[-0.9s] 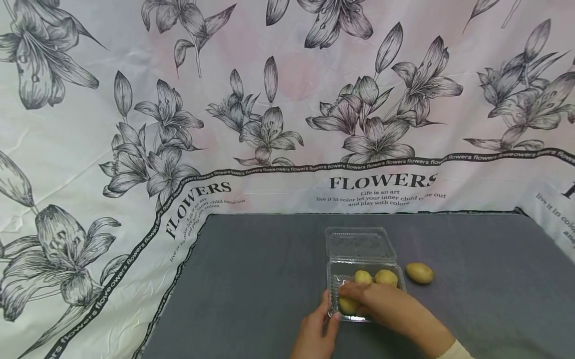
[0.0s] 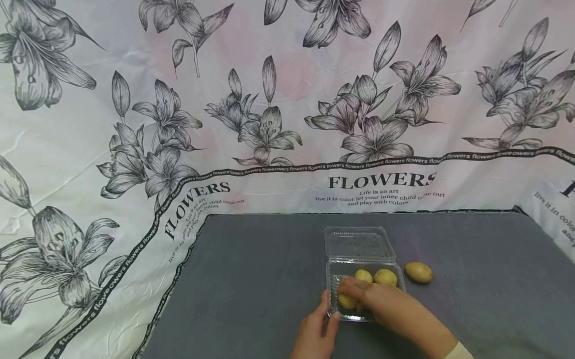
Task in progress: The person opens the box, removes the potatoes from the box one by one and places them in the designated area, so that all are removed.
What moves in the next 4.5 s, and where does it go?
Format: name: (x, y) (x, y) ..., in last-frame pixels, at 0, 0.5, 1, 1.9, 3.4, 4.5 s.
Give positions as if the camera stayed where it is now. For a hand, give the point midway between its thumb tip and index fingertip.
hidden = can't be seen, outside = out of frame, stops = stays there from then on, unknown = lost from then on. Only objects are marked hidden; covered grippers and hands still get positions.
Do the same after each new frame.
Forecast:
oval yellow potato: (349, 300) (350, 297) (354, 295) (363, 290) (381, 276) (402, 274)
right hand: (355, 296) (356, 291) (356, 291) (366, 288) (388, 274) (403, 273)

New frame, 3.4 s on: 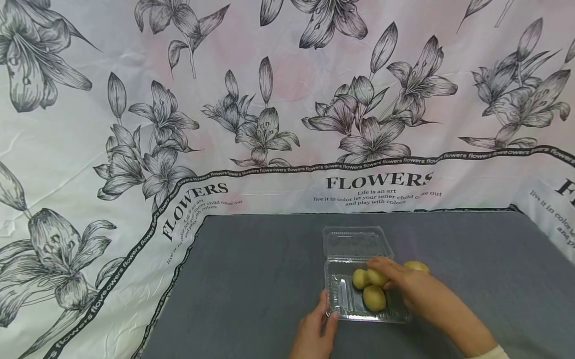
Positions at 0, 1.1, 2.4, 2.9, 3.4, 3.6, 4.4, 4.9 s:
oval yellow potato: (378, 276) (399, 275) (427, 266) (435, 267) (440, 268) (443, 270) stops
right hand: (385, 274) (401, 273) (428, 265) (435, 266) (441, 267) (443, 268) stops

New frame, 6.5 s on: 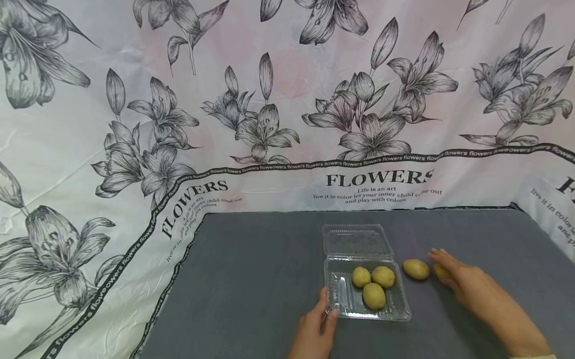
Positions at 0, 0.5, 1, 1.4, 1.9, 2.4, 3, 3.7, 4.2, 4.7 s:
right hand: (435, 268) (419, 267) (402, 270) (387, 281) (373, 290) (372, 293) (371, 296) (372, 298) (375, 297) (380, 295)

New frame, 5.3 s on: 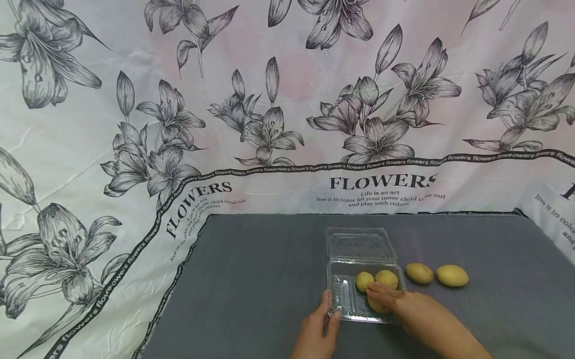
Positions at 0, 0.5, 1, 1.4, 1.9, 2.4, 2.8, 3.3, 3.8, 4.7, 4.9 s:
plump yellow potato: (378, 302) (379, 302) (379, 303) (379, 303) (379, 302) (377, 301) (377, 298) (380, 293) (386, 288) (400, 282) (404, 281)
right hand: (386, 300) (387, 301) (381, 310) (380, 310) (380, 309) (379, 306) (384, 299) (385, 294) (393, 288) (404, 279) (406, 279)

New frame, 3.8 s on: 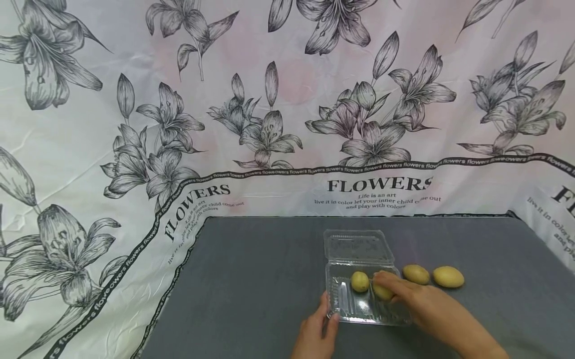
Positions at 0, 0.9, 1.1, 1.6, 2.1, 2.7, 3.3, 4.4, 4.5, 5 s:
plump yellow potato: (384, 289) (398, 282) (402, 282) (409, 280) (415, 278) (424, 274) (436, 271) (457, 266) (459, 267) (469, 267)
right hand: (391, 289) (402, 280) (404, 279) (408, 279) (415, 276) (426, 271) (437, 269) (459, 265) (462, 266) (471, 268)

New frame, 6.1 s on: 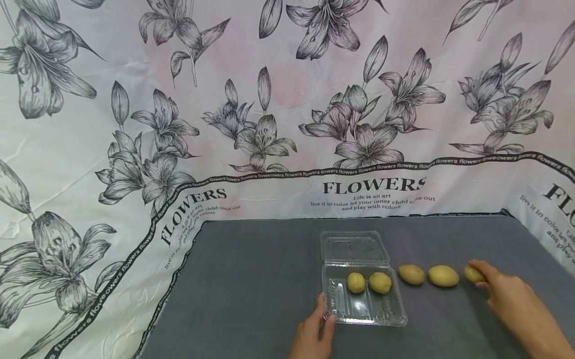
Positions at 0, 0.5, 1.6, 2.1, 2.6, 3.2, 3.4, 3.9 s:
right hand: (476, 273) (476, 274) (469, 278) (445, 273) (401, 276) (382, 283) (379, 285) (378, 286)

